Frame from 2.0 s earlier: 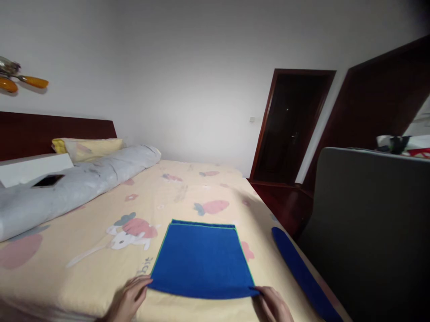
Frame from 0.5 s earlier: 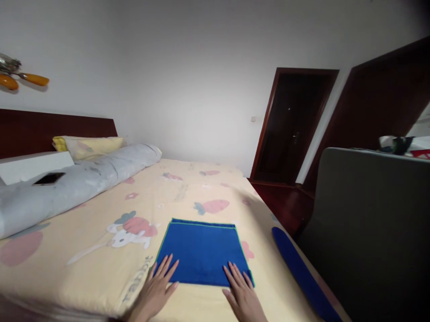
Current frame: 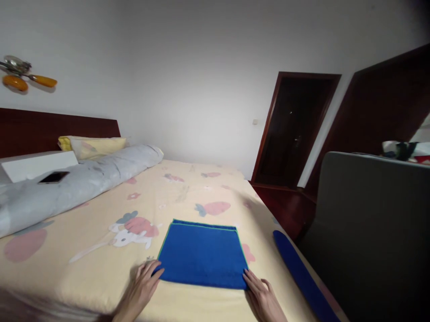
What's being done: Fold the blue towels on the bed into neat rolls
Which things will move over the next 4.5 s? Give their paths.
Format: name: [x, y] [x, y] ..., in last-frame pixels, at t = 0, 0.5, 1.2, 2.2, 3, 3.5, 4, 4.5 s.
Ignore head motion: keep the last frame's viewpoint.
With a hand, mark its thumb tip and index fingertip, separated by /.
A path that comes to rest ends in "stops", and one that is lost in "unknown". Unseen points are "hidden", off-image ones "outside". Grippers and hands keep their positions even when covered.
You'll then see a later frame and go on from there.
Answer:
left hand: [154, 278]/[167, 267] [158, 257]/[163, 256] [196, 273]/[200, 254] [154, 264]/[166, 260] [171, 258]/[179, 243] [187, 269]/[192, 251] [163, 262]/[173, 251] [157, 254]/[164, 248]

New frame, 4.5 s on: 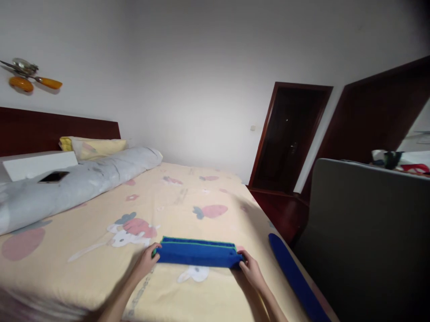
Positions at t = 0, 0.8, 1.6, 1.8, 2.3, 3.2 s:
blue towel with green trim: [198, 253] [198, 252] [197, 253] [198, 248] [198, 245] [198, 244]
left hand: [155, 255]/[162, 249] [185, 264]/[190, 247] [157, 252]/[163, 248] [159, 245]/[163, 243] [188, 252]/[195, 236] [163, 250]/[170, 237]
right hand: [242, 263]/[236, 256] [210, 265]/[208, 249] [239, 257]/[232, 249] [237, 251]/[232, 243] [207, 250]/[203, 236] [236, 247]/[229, 242]

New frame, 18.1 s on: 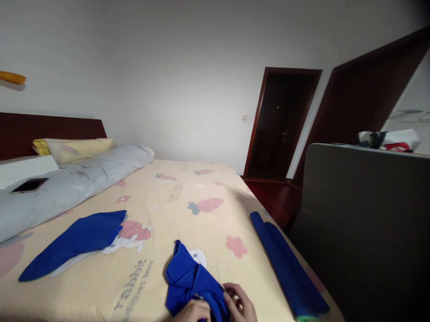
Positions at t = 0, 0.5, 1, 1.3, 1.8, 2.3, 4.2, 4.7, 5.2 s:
blue towel with white tag: [195, 284] [196, 287] [195, 288] [193, 287] [196, 288] [198, 292] [193, 267] [196, 259] [197, 259]
left hand: [213, 309]/[205, 313] [193, 288]/[193, 286] [194, 296]/[189, 305] [191, 290]/[188, 297] [193, 289]/[188, 295] [194, 276]/[191, 281] [132, 223]/[132, 222] [135, 209]/[133, 211] [138, 226]/[135, 220]
right hand: [227, 291]/[225, 291] [214, 280]/[208, 280] [210, 289]/[208, 282] [195, 301]/[197, 285] [212, 283]/[214, 287] [221, 286]/[225, 292] [260, 237]/[258, 237] [258, 225]/[256, 224] [252, 236]/[254, 229]

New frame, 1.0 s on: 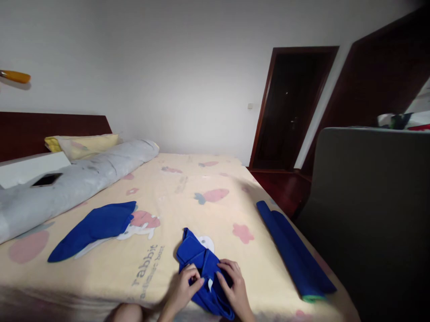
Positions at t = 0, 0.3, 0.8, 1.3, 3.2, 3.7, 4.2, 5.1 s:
blue towel with white tag: [204, 271] [202, 271] [204, 272] [207, 275] [201, 253] [204, 246] [205, 246] [201, 247]
left hand: [203, 278]/[199, 286] [200, 273]/[198, 279] [202, 272]/[198, 277] [202, 261]/[200, 265] [142, 213]/[142, 213] [144, 201]/[143, 202] [147, 216]/[145, 211] [125, 254]/[124, 258]
right hand: [218, 272]/[216, 267] [204, 283]/[206, 269] [220, 267]/[222, 271] [229, 270]/[233, 275] [267, 226]/[265, 226] [264, 215]/[263, 214] [259, 225]/[261, 218] [276, 256]/[279, 263]

